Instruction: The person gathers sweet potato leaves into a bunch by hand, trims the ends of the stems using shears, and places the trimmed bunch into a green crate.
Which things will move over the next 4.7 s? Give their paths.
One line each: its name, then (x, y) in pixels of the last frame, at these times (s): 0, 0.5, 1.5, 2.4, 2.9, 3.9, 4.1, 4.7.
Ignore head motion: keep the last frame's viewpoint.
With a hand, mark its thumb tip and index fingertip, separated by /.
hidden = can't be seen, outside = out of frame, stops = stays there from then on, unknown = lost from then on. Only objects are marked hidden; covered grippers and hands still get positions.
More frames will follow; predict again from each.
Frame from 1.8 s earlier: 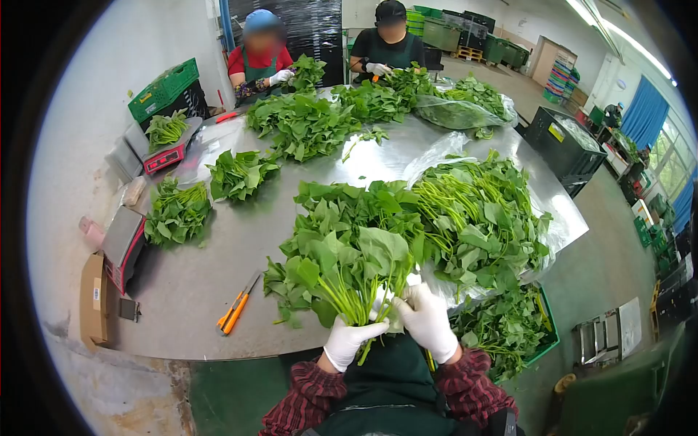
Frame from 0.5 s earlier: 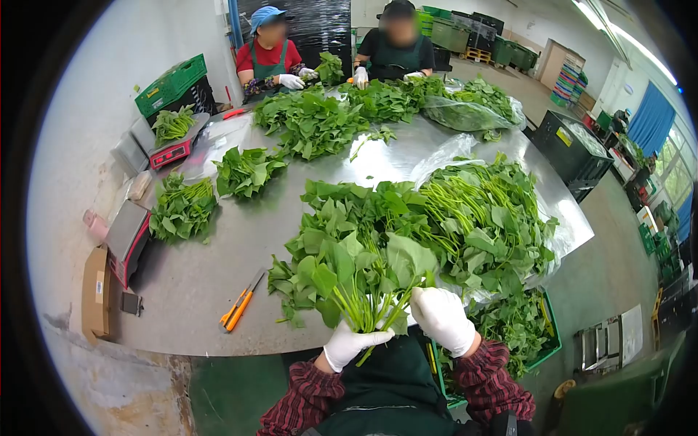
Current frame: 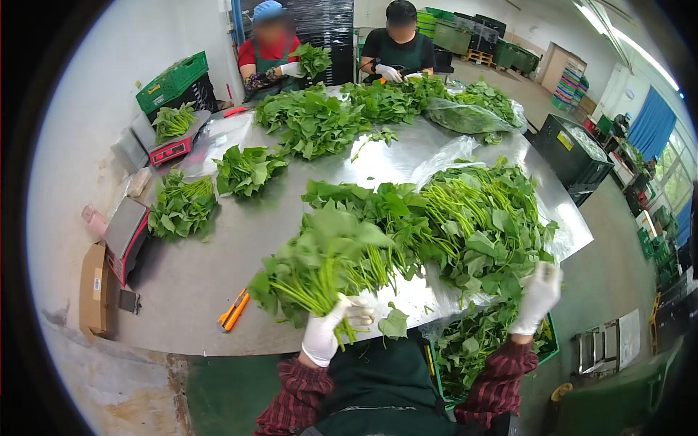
bunch of sweet potato leaves: (318, 270) (279, 286) (345, 274) (315, 278) (333, 280) (286, 287) (277, 287) (306, 274)
left hand: (344, 299)/(352, 301) (306, 297)/(312, 292) (374, 311)/(380, 311) (354, 308)/(360, 308) (373, 326)/(375, 317) (312, 301)/(320, 303) (306, 299)/(314, 300) (345, 291)/(351, 285)
right hand: (541, 265)/(541, 265) (400, 278)/(408, 278) (381, 321)/(376, 331) (508, 286)/(499, 300) (385, 305)/(385, 289) (376, 279)/(390, 286) (410, 244)/(407, 261) (376, 316)/(379, 327)

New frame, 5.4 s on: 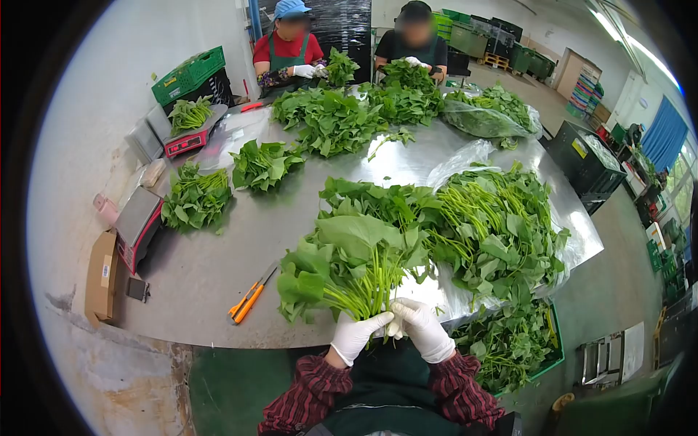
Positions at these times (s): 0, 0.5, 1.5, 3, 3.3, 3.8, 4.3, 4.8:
bunch of sweet potato leaves: (349, 270) (357, 272) (350, 278) (381, 284) (263, 275) (263, 287) (294, 287) (298, 289)
left hand: (389, 312)/(386, 306) (393, 320)/(394, 315) (376, 307)/(386, 310) (389, 326)/(396, 338) (286, 303)/(296, 301) (294, 296)/(300, 302) (335, 289)/(339, 284) (334, 294)/(337, 290)
right hand: (396, 303)/(389, 316) (402, 310)/(395, 316) (518, 301)/(511, 303) (471, 275)/(465, 281) (557, 275)/(537, 288) (379, 275)/(386, 285) (448, 270)/(439, 277) (540, 289)/(534, 289)

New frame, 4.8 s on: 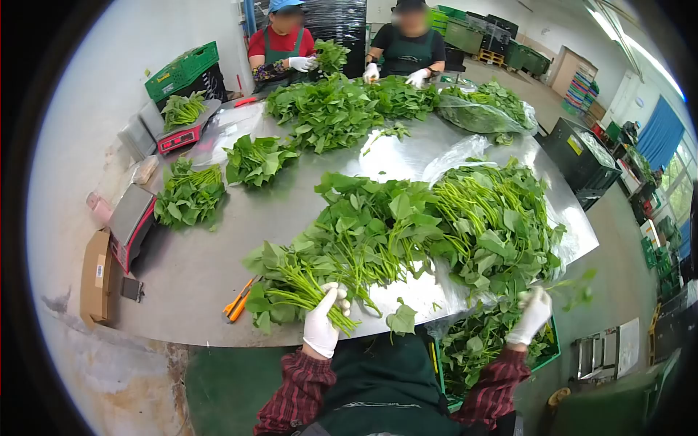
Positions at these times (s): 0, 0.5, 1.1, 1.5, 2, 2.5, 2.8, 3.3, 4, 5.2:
bunch of sweet potato leaves: (294, 286) (284, 287) (296, 288) (289, 291) (276, 289) (312, 271) (334, 270) (314, 273) (332, 279) (347, 275)
left hand: (331, 291)/(334, 287) (326, 299)/(328, 294) (337, 300)/(339, 293) (330, 301)/(332, 295) (314, 296)/(316, 290) (367, 298)/(370, 293) (379, 301)/(377, 293) (350, 295)/(355, 293) (377, 306)/(372, 299) (383, 309)/(385, 303)
right hand: (538, 284)/(532, 285) (402, 276)/(409, 272) (552, 298)/(559, 305) (413, 288)/(422, 281) (519, 308)/(516, 312) (408, 295)/(409, 295) (384, 315)/(386, 316) (506, 274)/(496, 290) (381, 320)/(389, 328) (396, 308)/(396, 311)

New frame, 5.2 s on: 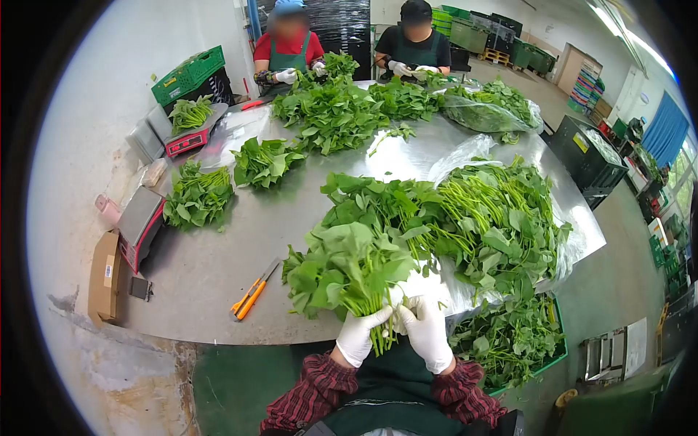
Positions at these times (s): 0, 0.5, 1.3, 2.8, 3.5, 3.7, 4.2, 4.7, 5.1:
bunch of sweet potato leaves: (351, 272) (268, 271) (268, 282) (339, 277) (345, 277) (346, 278) (247, 278) (251, 287) (307, 272)
left hand: (387, 306)/(388, 301) (315, 283)/(315, 273) (289, 284)/(292, 280) (379, 305)/(377, 291) (381, 313)/(379, 298) (379, 312)/(378, 302) (273, 284)/(274, 272) (279, 289)/(277, 287) (344, 293)/(341, 284)
right hand: (400, 305)/(400, 309) (548, 296)/(540, 294) (425, 269)/(417, 279) (412, 328)/(412, 315) (382, 323)/(389, 325) (394, 314)/(393, 325) (493, 287)/(499, 279) (351, 272)/(345, 282) (371, 299)/(364, 306)

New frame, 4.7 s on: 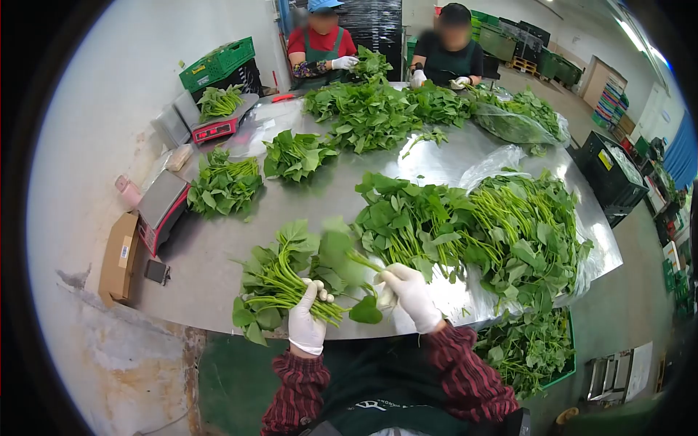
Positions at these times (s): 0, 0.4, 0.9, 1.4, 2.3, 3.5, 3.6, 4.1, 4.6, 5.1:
bunch of sweet potato leaves: (281, 281) (342, 271) (361, 277) (299, 278) (302, 278) (333, 281) (334, 279) (345, 271) (369, 280) (349, 263)
left hand: (310, 286)/(309, 283) (377, 294)/(375, 285) (390, 301)/(392, 295) (320, 288)/(324, 281) (319, 284)/(319, 279) (382, 298)/(372, 285) (385, 296)/(377, 281) (379, 302)/(383, 286) (398, 314)/(397, 296) (367, 293)/(372, 292)
right hand: (385, 273)/(378, 282) (404, 301)/(396, 308) (458, 299)/(445, 300) (409, 286)/(411, 286) (455, 248)/(453, 252) (403, 309)/(401, 296) (406, 313)/(403, 293) (555, 290)/(546, 281) (405, 315)/(417, 312) (531, 297)/(532, 298)

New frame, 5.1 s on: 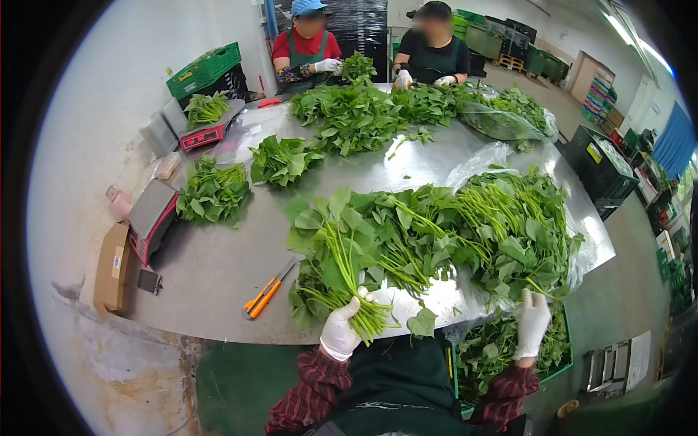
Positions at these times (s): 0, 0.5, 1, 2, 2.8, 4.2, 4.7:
bunch of sweet potato leaves: (336, 267) (357, 273) (324, 274) (254, 289) (342, 264) (341, 269) (359, 274)
left hand: (355, 296)/(360, 295) (377, 315)/(391, 298) (347, 312)/(348, 289) (284, 301)/(281, 285) (385, 288)/(379, 275) (370, 291)/(369, 283) (380, 308)/(394, 301)
right hand: (522, 293)/(523, 295) (393, 330)/(399, 324) (431, 272)/(427, 274) (362, 298)/(371, 304) (411, 295)/(413, 293) (498, 307)/(508, 290) (410, 325)/(417, 324)

